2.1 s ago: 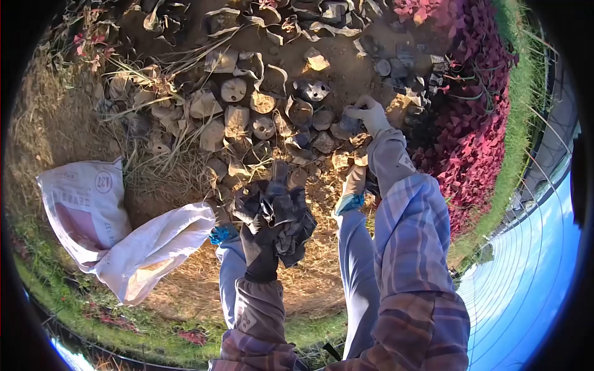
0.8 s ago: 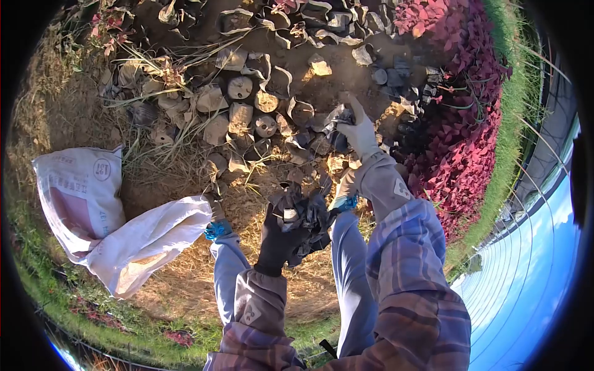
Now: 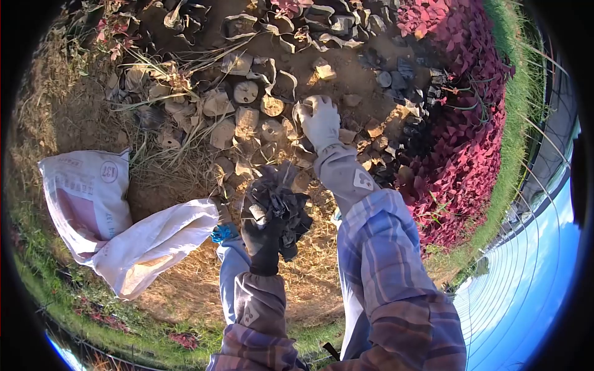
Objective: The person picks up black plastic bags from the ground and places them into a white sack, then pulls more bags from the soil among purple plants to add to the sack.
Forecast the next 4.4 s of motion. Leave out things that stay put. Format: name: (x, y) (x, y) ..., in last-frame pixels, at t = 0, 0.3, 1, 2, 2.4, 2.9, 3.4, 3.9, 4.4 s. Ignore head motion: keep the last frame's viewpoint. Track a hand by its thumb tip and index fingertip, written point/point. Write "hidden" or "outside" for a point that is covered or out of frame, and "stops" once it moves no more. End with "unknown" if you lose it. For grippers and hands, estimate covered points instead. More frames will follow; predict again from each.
bunch of black plastic bags: (278, 209) (255, 211) (230, 207) (226, 207) (224, 207) (229, 206) (220, 205) (217, 206) (244, 210)
black plastic nursery bag: hidden hidden (294, 70) (295, 74) (269, 95) (260, 96) (255, 96) (267, 88) (323, 96)
left hand: (279, 218)/(263, 200) (258, 217)/(239, 199) (231, 214)/(222, 198) (228, 212)/(220, 200) (225, 213)/(219, 203) (230, 211)/(222, 197) (221, 213)/(213, 200) (217, 213)/(211, 198) (247, 218)/(236, 203)
right hand: (301, 106)/(311, 100) (290, 125)/(299, 111) (282, 70)/(282, 67) (299, 64)/(305, 58) (260, 65)/(265, 68) (252, 85)/(258, 76) (241, 78)/(256, 67) (259, 67)/(264, 67) (333, 73)/(329, 67)

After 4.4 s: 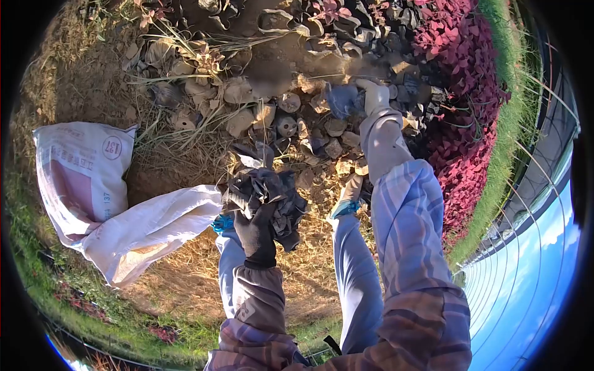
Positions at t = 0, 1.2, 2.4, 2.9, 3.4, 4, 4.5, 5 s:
white woven sack: (148, 229) (148, 229) (148, 229) (148, 229) (132, 229) (138, 222) stops
bunch of black plastic bags: (267, 197) (326, 213) (302, 236) (169, 261) (161, 247) (155, 234) stops
bunch of black plastic bags: hidden (246, 146) (246, 146) (246, 146) (246, 146) (252, 142) (293, 230) (278, 227)
black plastic nursery bag: (343, 100) (314, 172) (268, 186) hidden hidden hidden hidden hidden
left hand: (271, 205)/(259, 190) (347, 230)/(330, 211) (311, 250)/(294, 225) (172, 267)/(163, 253) (113, 235)/(116, 226) (168, 259)/(165, 249) (295, 232)/(284, 220) (283, 225)/(279, 217)
right hand: (356, 80)/(352, 74) (339, 172)/(331, 171) (283, 199)/(275, 195) (177, 204)/(177, 185) (188, 220)/(184, 208) (258, 157)/(255, 145) (298, 242)/(291, 235) (283, 113)/(279, 88)

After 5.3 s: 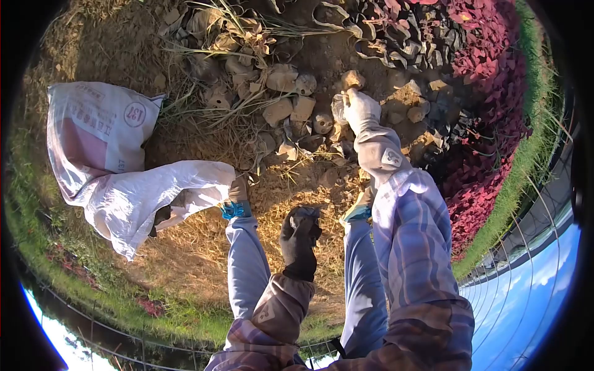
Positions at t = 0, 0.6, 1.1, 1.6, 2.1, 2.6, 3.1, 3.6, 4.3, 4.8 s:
bunch of black plastic bags: (304, 221) (293, 216) (287, 217) (289, 220) (302, 222) (314, 220) (318, 213) (318, 214) (305, 203) (297, 203)
black plastic nursery bag: (340, 109) (320, 85) (322, 91) (323, 97) (325, 102) (338, 121) hidden hidden hidden hidden
black plastic nursery bag: hidden hidden hidden hidden hidden hidden (355, 147) (367, 155) hidden hidden
left hand: (307, 217)/(306, 211) (299, 215)/(296, 205) (290, 217)/(288, 205) (293, 220)/(293, 208) (305, 223)/(305, 211) (317, 219)/(312, 206) (321, 214)/(316, 204) (320, 218)/(319, 206) (305, 207)/(305, 200) (295, 207)/(294, 195)
right hand: (344, 96)/(350, 96) (328, 77)/(334, 80) (278, 78)/(278, 66) (300, 91)/(305, 74) (335, 88)/(339, 80) (351, 122)/(352, 119) (337, 184)/(337, 177) (373, 145)/(376, 142) (320, 126)/(335, 116) (330, 117)/(337, 110)

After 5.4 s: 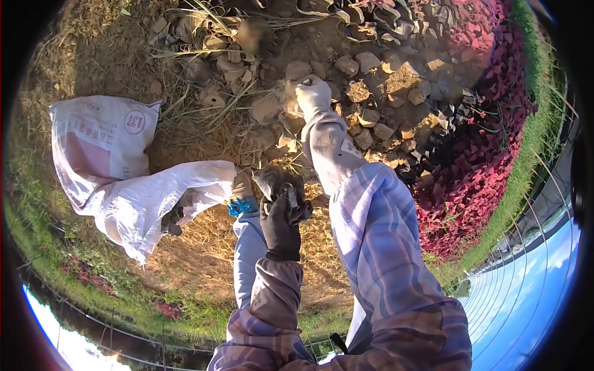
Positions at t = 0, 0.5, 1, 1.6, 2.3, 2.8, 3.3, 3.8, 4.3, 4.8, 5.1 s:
bunch of black plastic bags: (283, 192) (273, 194) (272, 189) (273, 184) (241, 186) (239, 185) (242, 188) (249, 190) (252, 188) (250, 187) (240, 182)
black plastic nursery bag: (293, 97) (258, 113) (299, 90) (277, 109) hidden hidden hidden hidden hidden hidden hidden
black plastic nursery bag: hidden hidden hidden hidden (301, 117) (295, 109) (300, 94) (300, 141) (297, 140) (313, 93) (243, 135)
left hand: (282, 198)/(281, 184) (272, 199)/(267, 189) (284, 200)/(281, 187) (268, 184)/(275, 172) (236, 183)/(244, 175) (235, 185)/(240, 175) (236, 189)/(246, 175) (242, 192)/(251, 178) (244, 188)/(255, 177) (243, 185)/(249, 173) (228, 179)/(239, 167)
right hand: (297, 84)/(299, 83) (258, 110)/(265, 99) (311, 69)/(318, 70) (280, 105)/(291, 95) (264, 152)/(261, 142) (290, 134)/(292, 120) (309, 83)/(310, 79) (314, 123)/(310, 131) (302, 127)/(300, 134) (331, 82)/(329, 82) (251, 129)/(255, 130)

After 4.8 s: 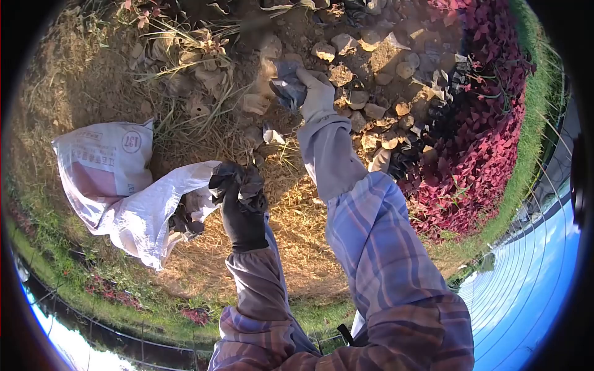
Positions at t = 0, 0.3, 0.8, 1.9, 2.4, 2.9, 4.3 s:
bunch of black plastic bags: (239, 185) (226, 182) (209, 189) (208, 189) (214, 178) (189, 187) (183, 187)
black plastic nursery bag: (288, 85) (218, 138) hidden hidden hidden hidden hidden
black plastic nursery bag: hidden hidden hidden (273, 97) (238, 102) hidden hidden
left hand: (231, 184)/(236, 172) (214, 181)/(223, 168) (201, 188)/(213, 177) (201, 191)/(207, 180) (202, 176)/(213, 169) (181, 181)/(191, 170) (177, 186)/(185, 176)
right hand: (304, 70)/(302, 71) (229, 131)/(234, 131) (270, 131)/(281, 124) (272, 109)/(280, 95) (242, 107)/(245, 97) (260, 141)/(259, 141) (260, 89)/(259, 86)

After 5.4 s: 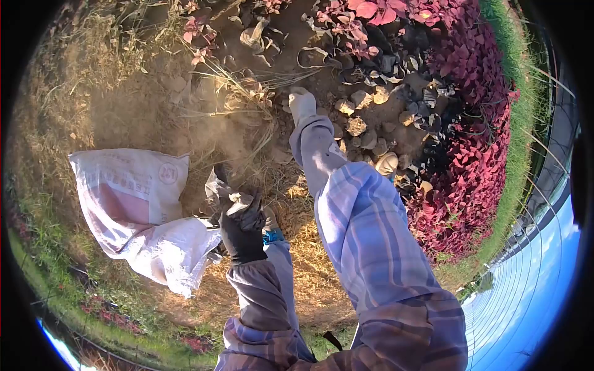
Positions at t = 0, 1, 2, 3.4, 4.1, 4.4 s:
bunch of black plastic bags: (234, 202) (248, 210) (351, 163) (429, 142) (435, 137) (438, 129)
black plastic nursery bag: (290, 102) (270, 105) hidden hidden hidden hidden
black plastic nursery bag: hidden hidden hidden (418, 127) (428, 123) (439, 123)
left hand: (239, 200)/(245, 198) (254, 206)/(262, 195) (345, 169)/(349, 158) (429, 134)/(426, 131) (436, 131)/(431, 126) (440, 124)/(436, 119)
right hand: (290, 92)/(291, 91) (269, 104)/(281, 101) (367, 178)/(366, 168) (419, 126)/(420, 130) (429, 119)/(428, 118) (442, 123)/(437, 120)

